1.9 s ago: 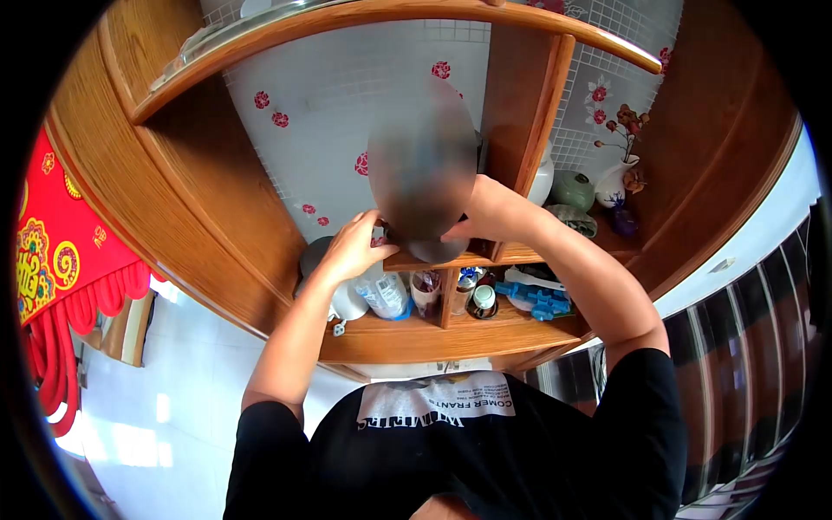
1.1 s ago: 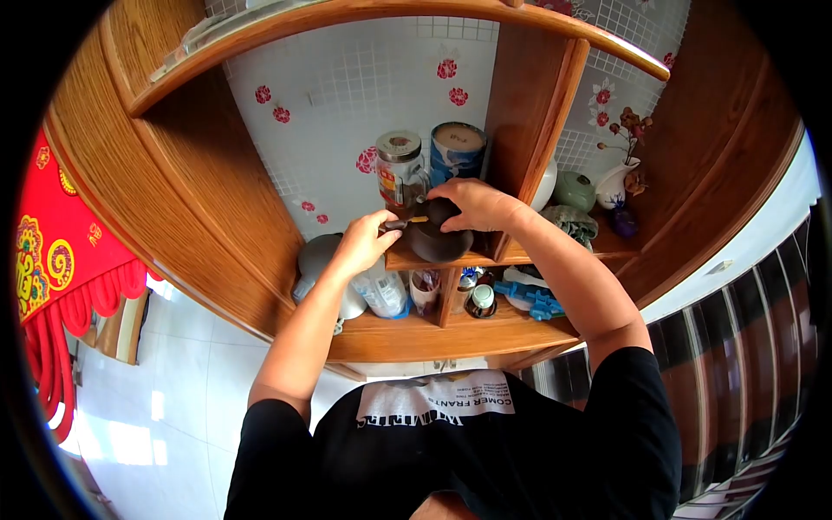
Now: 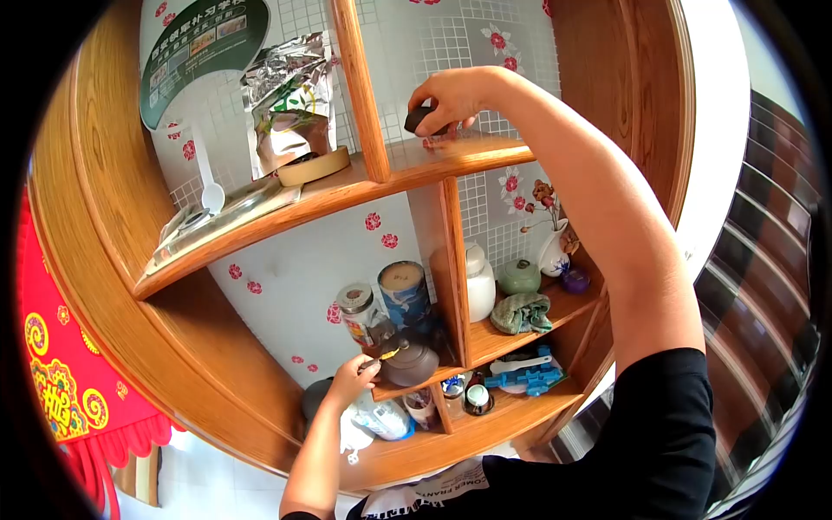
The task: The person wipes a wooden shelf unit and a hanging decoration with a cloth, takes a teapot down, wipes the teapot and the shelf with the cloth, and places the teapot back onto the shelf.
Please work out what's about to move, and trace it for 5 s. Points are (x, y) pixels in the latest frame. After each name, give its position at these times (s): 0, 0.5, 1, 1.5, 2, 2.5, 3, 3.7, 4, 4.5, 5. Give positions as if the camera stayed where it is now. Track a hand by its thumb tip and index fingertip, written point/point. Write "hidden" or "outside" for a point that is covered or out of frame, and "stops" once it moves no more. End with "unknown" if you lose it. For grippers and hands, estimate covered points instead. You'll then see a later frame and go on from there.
dark clay teapot with yellow cord: (408, 361) (410, 363) (422, 353) (466, 108) (441, 90) (444, 115) (430, 119) (444, 120) (440, 120) stops
small dark clay cup: (422, 121) (444, 136) (462, 131) (469, 130) (478, 130) (478, 130) (478, 130) (478, 130) (467, 126) stops
left hand: (375, 365)/(376, 367) (377, 365)/(379, 377) (354, 353)/(366, 368) (392, 84)/(399, 130) (452, 85)/(454, 104) (447, 119)/(445, 122) (440, 144)/(420, 121) (416, 138)/(428, 105) (411, 135)/(411, 120) (404, 123)/(414, 96) (416, 141)/(438, 102)
right hand: (418, 132)/(416, 112) (437, 151)/(435, 130) (454, 134)/(458, 118) (491, 45)/(481, 61) (450, 54)/(440, 78) (451, 84)/(450, 96) (437, 123)/(428, 93) (450, 111)/(441, 80) (459, 136)/(452, 119) (460, 132)/(456, 125) (463, 134)/(462, 128)

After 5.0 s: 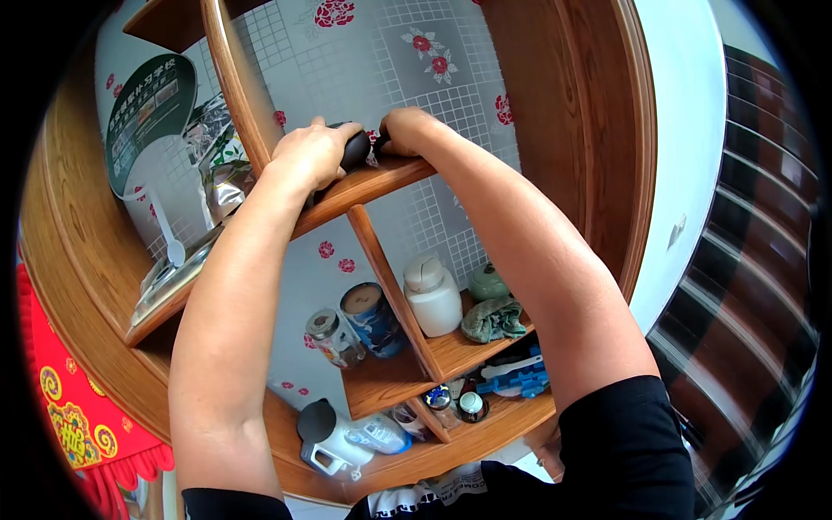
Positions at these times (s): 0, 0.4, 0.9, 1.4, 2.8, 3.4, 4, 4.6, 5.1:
dark clay teapot with yellow cord: (348, 146) (350, 141) (352, 143) (354, 141) (359, 138) (364, 133) (367, 133) (349, 140) (367, 129)
small dark clay cup: (383, 144) (387, 146) (391, 148) (389, 145) hidden (397, 122) (396, 110) (379, 124) (369, 162)
left hand: (332, 172)/(350, 126) (340, 165)/(348, 118) (327, 161)/(352, 116) (332, 167)/(350, 123) (357, 163)/(351, 107) (363, 161)/(363, 113) (373, 157)/(359, 113) (316, 142)/(317, 133) (336, 135)/(342, 118)
right hand: (390, 150)/(392, 143) (400, 143)/(398, 137) (397, 149)/(397, 139) (387, 154)/(399, 142) (392, 154)/(404, 146) (389, 133)/(416, 113) (386, 114)/(418, 102) (367, 128)/(391, 114) (362, 172)/(367, 150)

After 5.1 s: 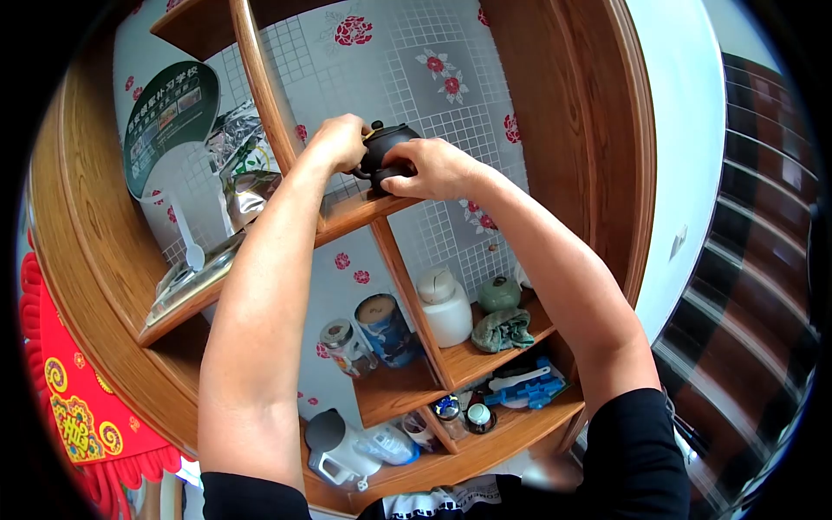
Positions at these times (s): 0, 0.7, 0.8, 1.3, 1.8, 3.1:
dark clay teapot with yellow cord: (387, 146) (392, 145) (392, 145) (392, 145) (392, 145) (372, 157)
small dark clay cup: (391, 177) (341, 194) (338, 193) (329, 205) (325, 207) (338, 187)
left hand: (358, 150)/(363, 135) (361, 103)/(372, 74) (332, 113)/(346, 80) (242, 213)/(245, 189) (254, 222)/(260, 204) (264, 222)/(262, 206)
right hand: (385, 185)/(388, 166) (350, 190)/(358, 180) (351, 185)/(350, 180) (340, 204)/(344, 203) (339, 209)/(336, 208) (362, 161)/(377, 128)

